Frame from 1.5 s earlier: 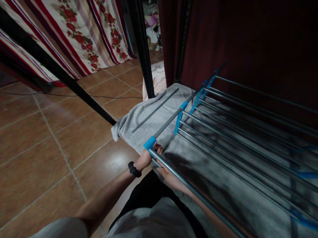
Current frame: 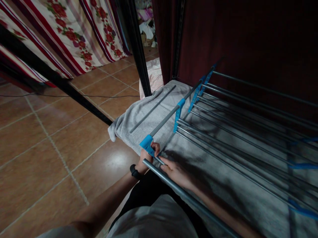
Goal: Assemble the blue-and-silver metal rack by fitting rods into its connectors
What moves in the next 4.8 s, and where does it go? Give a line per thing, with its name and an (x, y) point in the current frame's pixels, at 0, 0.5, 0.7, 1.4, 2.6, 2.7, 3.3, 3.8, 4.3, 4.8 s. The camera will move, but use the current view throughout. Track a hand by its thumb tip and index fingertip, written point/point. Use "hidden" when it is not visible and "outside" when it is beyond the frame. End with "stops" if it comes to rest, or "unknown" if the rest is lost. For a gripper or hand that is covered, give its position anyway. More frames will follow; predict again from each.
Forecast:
blue-and-silver metal rack: (231, 147) (234, 149) (236, 150) (243, 151) (244, 146) stops
thin silver metal rod: (201, 200) (206, 202) (212, 202) stops
thin silver metal rod: (236, 155) (236, 155) (236, 155) (267, 165) (265, 154) stops
left hand: (154, 140)/(155, 155) (153, 139)/(155, 155) (154, 138)/(155, 155) (157, 122)/(160, 120) (181, 113)/(181, 110) (181, 113)/(181, 110) (181, 113)/(180, 112) stops
right hand: (161, 166)/(156, 157) (162, 166)/(157, 160) (172, 161)/(168, 154) (224, 136)/(216, 135) (232, 133)/(220, 130) (233, 132)/(221, 129) (236, 132)/(222, 128) stops

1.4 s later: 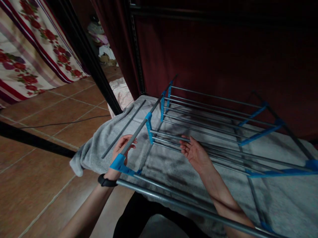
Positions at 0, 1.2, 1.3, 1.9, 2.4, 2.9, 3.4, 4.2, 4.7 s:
blue-and-silver metal rack: (204, 145) (203, 141) (203, 141) (204, 141) (204, 142) (204, 143) (204, 142) (201, 142) (201, 139)
thin silver metal rod: (219, 151) (214, 143) (214, 143) (215, 143) (215, 143) (215, 143) (214, 143) (209, 138) (211, 141)
left hand: (130, 140)/(132, 137) (151, 126)/(151, 123) stops
right hand: (188, 138)/(183, 138) (192, 133)/(185, 133) (192, 133)/(185, 132) (194, 132)/(186, 131) (193, 132)/(186, 131) (193, 132)/(185, 132) (193, 131)/(185, 131) (193, 131)/(184, 131) (182, 141)/(176, 144)

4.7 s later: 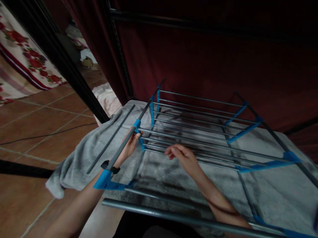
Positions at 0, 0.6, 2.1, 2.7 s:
left hand: (142, 134)/(141, 132) (146, 125)/(145, 128) (148, 125)/(146, 131) (148, 126)/(147, 131)
right hand: (173, 147)/(167, 151) (163, 141)/(153, 135) (159, 138)/(156, 132) (158, 138)/(155, 131)

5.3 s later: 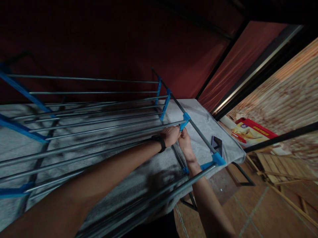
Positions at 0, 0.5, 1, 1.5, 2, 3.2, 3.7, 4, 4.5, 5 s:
blue-and-silver metal rack: (112, 136) (112, 134) (112, 136) (113, 136) (114, 136) (110, 143) (116, 139) stops
thin silver metal rod: (104, 139) (104, 139) (104, 139) (104, 139) (103, 138) (99, 145) (126, 138) (129, 135) (125, 138) (125, 138)
thin silver metal rod: (102, 153) (103, 151) (101, 152) (99, 153) (93, 160) stops
right hand: (177, 133)/(177, 128) (178, 133)/(176, 130) (178, 134)/(176, 131) (179, 132)/(181, 123) (180, 125)/(182, 119) (180, 127)/(180, 127) (160, 147)/(162, 138) (141, 139)/(147, 137) (137, 140)/(144, 140) (136, 139)/(144, 141)

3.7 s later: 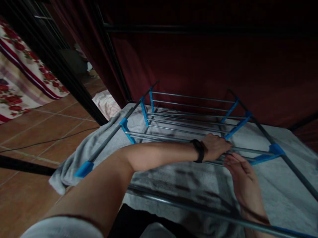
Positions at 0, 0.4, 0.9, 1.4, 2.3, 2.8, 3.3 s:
left hand: (224, 149)/(226, 150) (163, 112)/(166, 106) (132, 120)/(134, 124) stops
right hand: (232, 163)/(233, 156) (219, 147)/(222, 148) (215, 146)/(220, 149) (215, 146)/(219, 150) (215, 147)/(218, 150) (216, 146)/(218, 148) (215, 146)/(217, 147)

